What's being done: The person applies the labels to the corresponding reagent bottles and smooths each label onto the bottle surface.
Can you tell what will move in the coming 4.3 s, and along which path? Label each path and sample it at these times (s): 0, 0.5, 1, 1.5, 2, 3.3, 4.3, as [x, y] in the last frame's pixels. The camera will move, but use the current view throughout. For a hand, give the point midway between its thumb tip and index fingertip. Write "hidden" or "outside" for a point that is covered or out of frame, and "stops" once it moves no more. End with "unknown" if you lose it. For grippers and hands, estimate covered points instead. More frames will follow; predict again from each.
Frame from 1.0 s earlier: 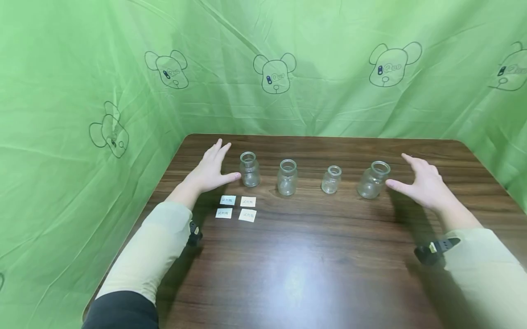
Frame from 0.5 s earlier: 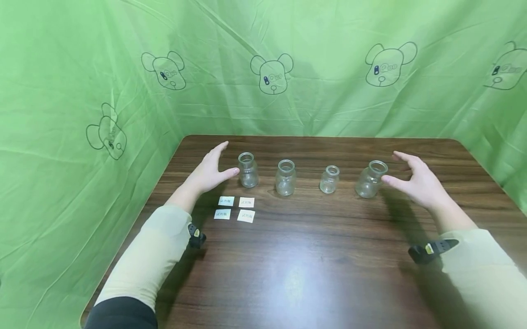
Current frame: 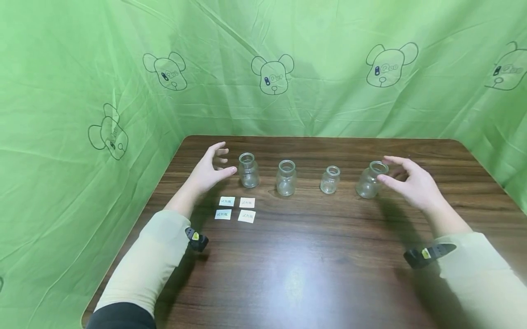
left hand: [227, 154] [234, 166] [240, 178] [243, 188] [243, 195] [244, 202] [245, 203]
right hand: [383, 168] [374, 178] [365, 185] [357, 192] [357, 194] [358, 198] [358, 198]

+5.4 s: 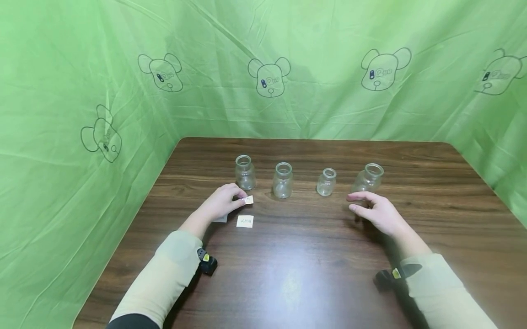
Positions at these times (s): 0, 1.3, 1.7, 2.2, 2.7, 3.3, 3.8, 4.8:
white handwritten label: [248, 200] [273, 195] [288, 201] [299, 197] [304, 199] [307, 200] stops
left hand: [244, 201] [269, 196] [284, 201] [295, 199] [302, 202] [305, 201] stops
right hand: [350, 203] [330, 201] [321, 202] [312, 201] stops

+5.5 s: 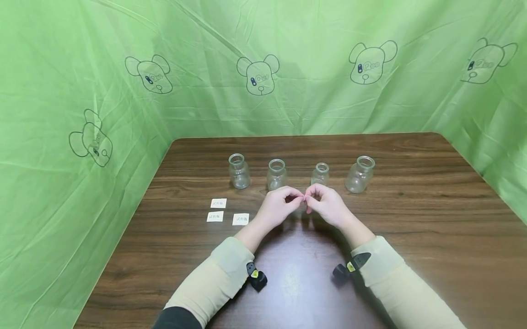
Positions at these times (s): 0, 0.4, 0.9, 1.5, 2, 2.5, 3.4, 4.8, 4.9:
pale label backing paper: hidden [307, 196] [314, 195] [316, 195] [319, 197] [314, 205] [319, 210] stops
left hand: [302, 199] [298, 199] [295, 198] [292, 198] [288, 197] [287, 197] [286, 198] [300, 197] [302, 199]
right hand: [305, 200] [311, 201] [321, 201] [326, 199] [329, 200] [323, 207] [327, 212] [312, 197] [312, 197]

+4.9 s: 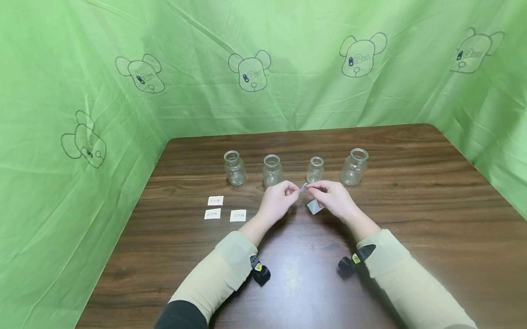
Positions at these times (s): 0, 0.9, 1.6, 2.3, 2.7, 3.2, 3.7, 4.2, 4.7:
white handwritten label: [304, 187] [305, 185] [310, 185] [322, 186] [334, 188] [344, 187] [350, 184] [355, 181] [356, 179]
left hand: [298, 193] [305, 194] [300, 187] [312, 188] [327, 192] [336, 188] [342, 185] [349, 185] [351, 184]
right hand: [308, 190] [311, 190] [319, 188] [330, 188] [341, 188] [351, 185] [357, 185] [362, 182] [363, 178]

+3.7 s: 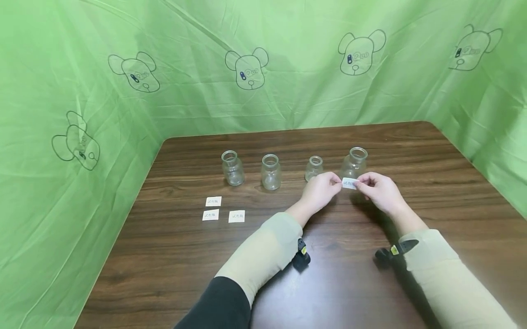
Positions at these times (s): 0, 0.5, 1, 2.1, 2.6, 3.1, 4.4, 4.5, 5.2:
left hand: [341, 184] [348, 184] [350, 184] [347, 168] [353, 163] [350, 163] [347, 165] stops
right hand: [357, 184] [362, 181] [363, 178] [363, 163] [361, 166] [363, 165] [362, 166] [362, 166] [366, 168]

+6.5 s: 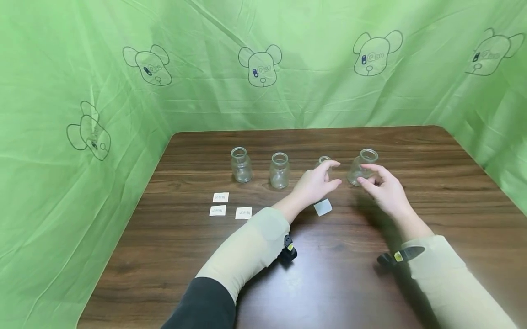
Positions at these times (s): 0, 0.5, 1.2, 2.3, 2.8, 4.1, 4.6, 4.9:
left hand: [341, 172] [329, 175] [313, 175] [284, 176] [271, 174] [246, 191] [246, 205] [248, 208]
right hand: [361, 173] [356, 175] [346, 177] [343, 179] [343, 179] [344, 182] stops

